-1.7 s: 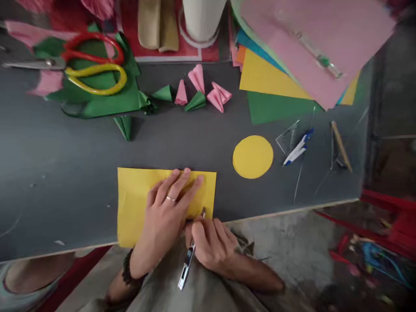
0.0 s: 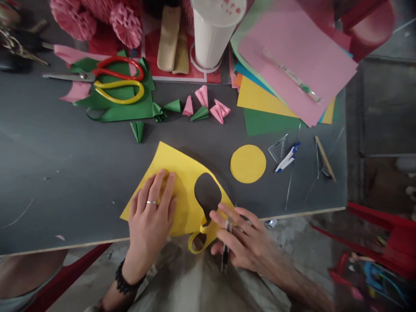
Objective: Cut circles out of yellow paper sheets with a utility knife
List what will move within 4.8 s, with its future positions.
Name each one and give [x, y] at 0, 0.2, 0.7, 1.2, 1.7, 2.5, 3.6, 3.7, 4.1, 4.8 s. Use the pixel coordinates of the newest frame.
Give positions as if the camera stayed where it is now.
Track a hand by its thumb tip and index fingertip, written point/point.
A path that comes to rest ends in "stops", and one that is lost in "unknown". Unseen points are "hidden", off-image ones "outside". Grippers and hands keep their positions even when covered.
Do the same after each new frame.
yellow paper sheet with round holes: [182, 196] [184, 191] [186, 194] [211, 202] [210, 181] [210, 194] stops
silver and black utility knife: [226, 245] [246, 235] [248, 224] [272, 191] [244, 183] [224, 168] [220, 174] [220, 176] [221, 179] [222, 184]
left hand: [171, 200]/[176, 177] [172, 198]/[174, 175] [171, 201]/[168, 177] [183, 210]/[182, 186] [185, 194]/[176, 168] [176, 191]/[184, 169] [178, 191]/[187, 169] stops
right hand: [213, 243]/[220, 235] [228, 221]/[241, 226] [238, 207]/[240, 220] [264, 178]/[259, 174] [215, 169]/[200, 159] [198, 166]/[200, 167] [201, 169]/[199, 173] [201, 170]/[199, 174] [203, 172]/[198, 175] [204, 175]/[202, 178]

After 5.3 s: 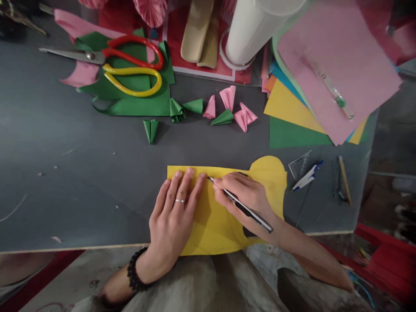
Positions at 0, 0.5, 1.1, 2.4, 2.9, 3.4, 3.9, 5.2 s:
yellow paper sheet with round holes: [222, 211] [223, 209] [223, 210] [222, 209] [223, 209] [223, 207] [223, 208] [226, 187]
silver and black utility knife: [242, 205] [243, 207] [241, 216] [228, 241] [216, 244] [209, 251] [210, 256] [264, 273]
left hand: [188, 201]/[203, 180] [188, 202]/[204, 180] [193, 201]/[207, 181] [192, 201]/[207, 181] [193, 201]/[208, 182] [196, 202]/[207, 181] [192, 202]/[207, 182] [192, 211]/[207, 194]
right hand: [221, 190]/[217, 196] [222, 190]/[219, 195] [222, 197]/[218, 201] [220, 210]/[216, 218] [214, 216]/[212, 223] [210, 220]/[209, 234] [210, 224]/[208, 230] [240, 225]/[238, 205]

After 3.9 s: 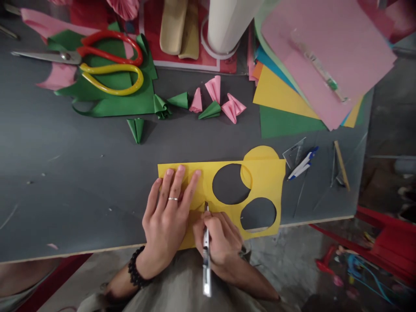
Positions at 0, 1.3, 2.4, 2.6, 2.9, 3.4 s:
yellow paper sheet with round holes: [217, 203] [219, 181] [220, 177] stops
silver and black utility knife: [207, 251] [259, 264] [240, 229] [239, 229] [236, 234] [231, 241]
left hand: [186, 200]/[199, 178] [187, 208]/[200, 190] [191, 210]/[207, 192] stops
right hand: [206, 219]/[204, 226] [236, 218]/[231, 199] [217, 208]/[220, 215] [217, 207]/[220, 214] [217, 208]/[219, 217] [215, 213]/[217, 224]

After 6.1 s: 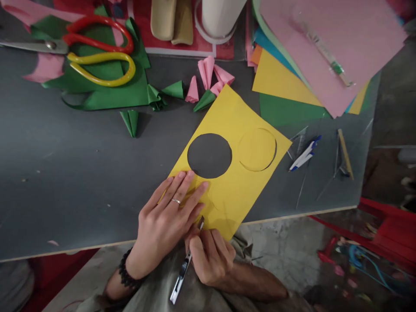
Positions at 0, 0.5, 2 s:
silver and black utility knife: [186, 263] [219, 267] [251, 241]
left hand: [197, 206]/[207, 185] [198, 211]/[204, 185] [178, 235]/[129, 240]
right hand: [199, 231]/[195, 251] [211, 230]/[212, 239] [213, 231]/[230, 221]

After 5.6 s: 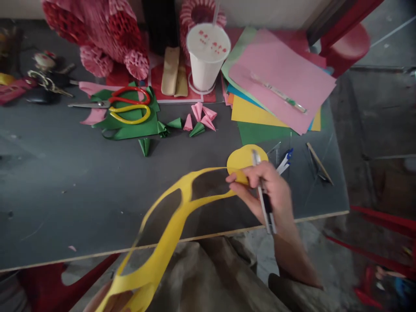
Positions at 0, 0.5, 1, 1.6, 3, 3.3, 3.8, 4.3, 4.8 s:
yellow paper sheet with round holes: [176, 217] [198, 190] [189, 176] [186, 172] stops
silver and black utility knife: [264, 192] [291, 170] [258, 137] [245, 171] [230, 171] [230, 174] [232, 177] [234, 178] [237, 181]
right hand: [233, 186]/[252, 188] [260, 170]/[277, 169] [240, 142]/[247, 135] [226, 167]/[217, 170] [209, 171]/[210, 172] [210, 172]/[209, 174] [212, 174]/[212, 175] [214, 174]/[215, 176] [217, 174]/[216, 176]

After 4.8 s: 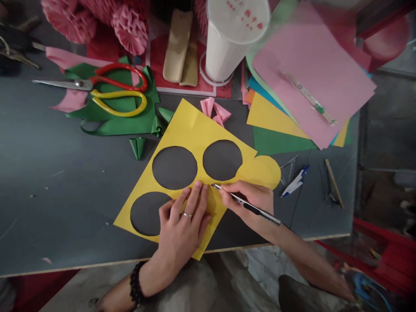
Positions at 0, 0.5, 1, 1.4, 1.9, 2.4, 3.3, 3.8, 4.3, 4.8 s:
silver and black utility knife: [247, 205] [244, 203] [245, 205] [245, 207] [245, 210] [248, 213] [249, 221] [250, 226] [247, 233] [244, 241]
left hand: [205, 214]/[207, 190] [203, 212]/[206, 191] [204, 212]/[208, 188] [203, 212]/[207, 190] [204, 212]/[209, 190] [202, 212]/[212, 190] [202, 214]/[215, 192] stops
right hand: [224, 191]/[222, 193] [223, 195]/[220, 192] [222, 194]/[221, 195] [223, 194]/[223, 197] [224, 196]/[225, 199] [228, 199]/[229, 203] [230, 206]/[231, 208] [230, 210]/[233, 213] [228, 214]/[232, 218] [227, 215]/[231, 221]

